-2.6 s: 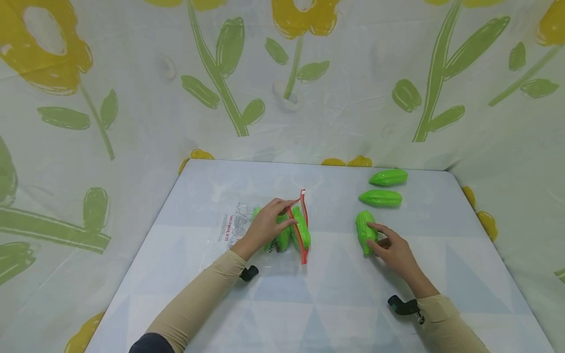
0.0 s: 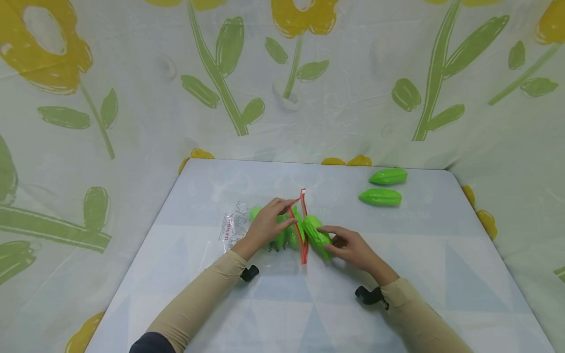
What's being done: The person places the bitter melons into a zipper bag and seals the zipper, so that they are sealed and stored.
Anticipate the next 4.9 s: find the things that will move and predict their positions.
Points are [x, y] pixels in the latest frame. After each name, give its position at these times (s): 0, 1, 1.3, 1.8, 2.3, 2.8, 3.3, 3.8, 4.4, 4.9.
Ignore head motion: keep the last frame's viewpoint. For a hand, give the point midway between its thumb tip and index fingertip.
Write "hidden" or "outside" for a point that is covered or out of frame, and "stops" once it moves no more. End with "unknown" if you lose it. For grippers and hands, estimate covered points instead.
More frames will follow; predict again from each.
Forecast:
green bitter melon: [317, 236] [310, 227] [307, 225] [303, 226] stops
right hand: [319, 240] [310, 231] [305, 228] [301, 228] [301, 228] [301, 228] [304, 227] [312, 225] [333, 222] [351, 216]

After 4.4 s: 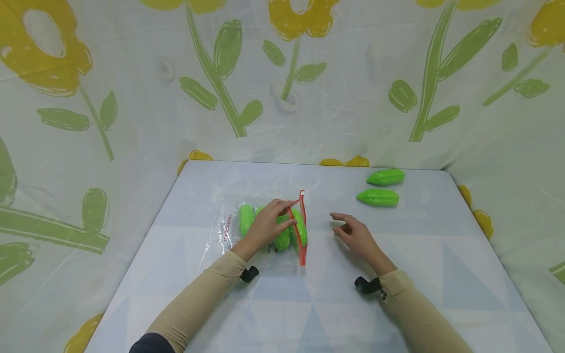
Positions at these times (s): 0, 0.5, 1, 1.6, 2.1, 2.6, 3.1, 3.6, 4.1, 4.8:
green bitter melon: [379, 198] [379, 198] [379, 198] [377, 197] [378, 198] [377, 197] [375, 200] [371, 209] [365, 219] [364, 222]
right hand: [331, 223] [349, 217] [367, 209] [386, 195] [387, 195] [384, 196] [379, 201] [373, 213] [368, 225] [365, 224]

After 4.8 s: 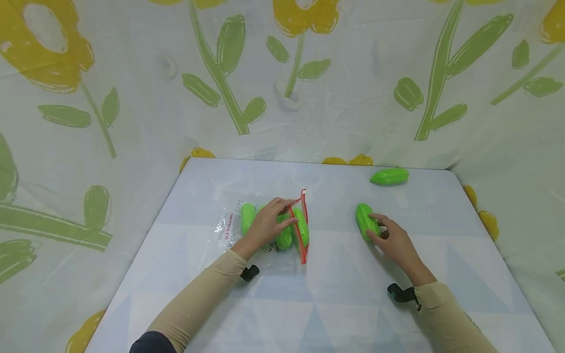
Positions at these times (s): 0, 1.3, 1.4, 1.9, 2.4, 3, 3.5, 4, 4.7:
green bitter melon: [367, 223] [366, 221] [365, 221] [362, 221] [355, 224] [342, 228] [331, 229] [324, 229] [309, 233]
right hand: [368, 224] [368, 224] [368, 224] [365, 224] [358, 228] [345, 233] [334, 233] [326, 234] [308, 238]

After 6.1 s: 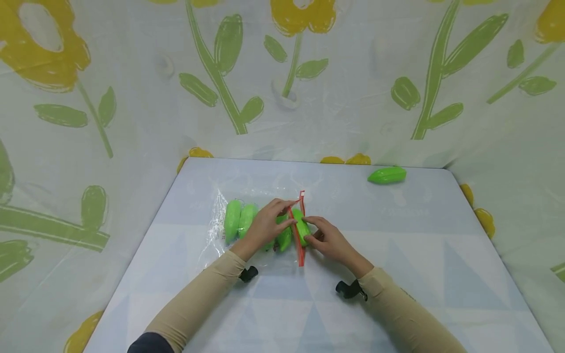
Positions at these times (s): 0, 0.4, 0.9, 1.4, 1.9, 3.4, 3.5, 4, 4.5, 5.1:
right hand: [301, 230] [299, 229] [297, 232] [298, 233] [302, 230] [350, 209] [353, 208] [363, 201] [374, 194] [383, 185]

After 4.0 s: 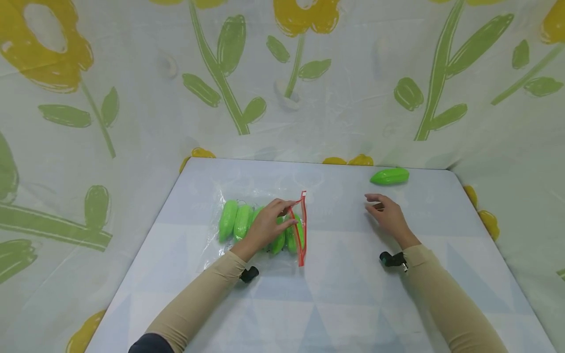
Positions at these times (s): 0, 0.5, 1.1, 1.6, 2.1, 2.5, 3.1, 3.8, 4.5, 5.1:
green bitter melon: [390, 176] [390, 176] [390, 176] [389, 177] [389, 176] [388, 177] [388, 177] [387, 179] [385, 184] [381, 194]
right hand: [365, 202] [376, 195] [386, 186] [389, 181] [394, 177] [396, 175] [394, 176] [395, 179] [392, 186] [383, 195]

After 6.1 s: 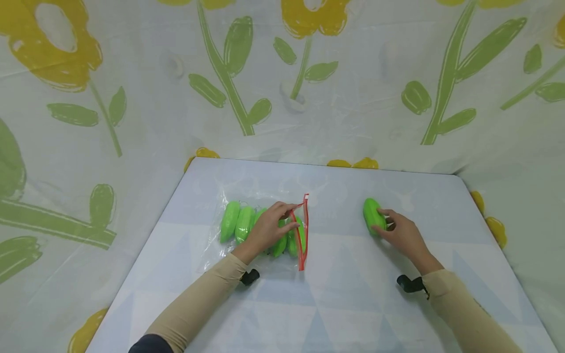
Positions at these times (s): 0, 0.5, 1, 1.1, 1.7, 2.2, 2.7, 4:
green bitter melon: [374, 217] [370, 223] [366, 226] [365, 227] [364, 228] [359, 228] [351, 229] [322, 233]
right hand: [375, 219] [371, 225] [367, 229] [366, 230] [366, 232] [361, 233] [354, 234] [324, 239]

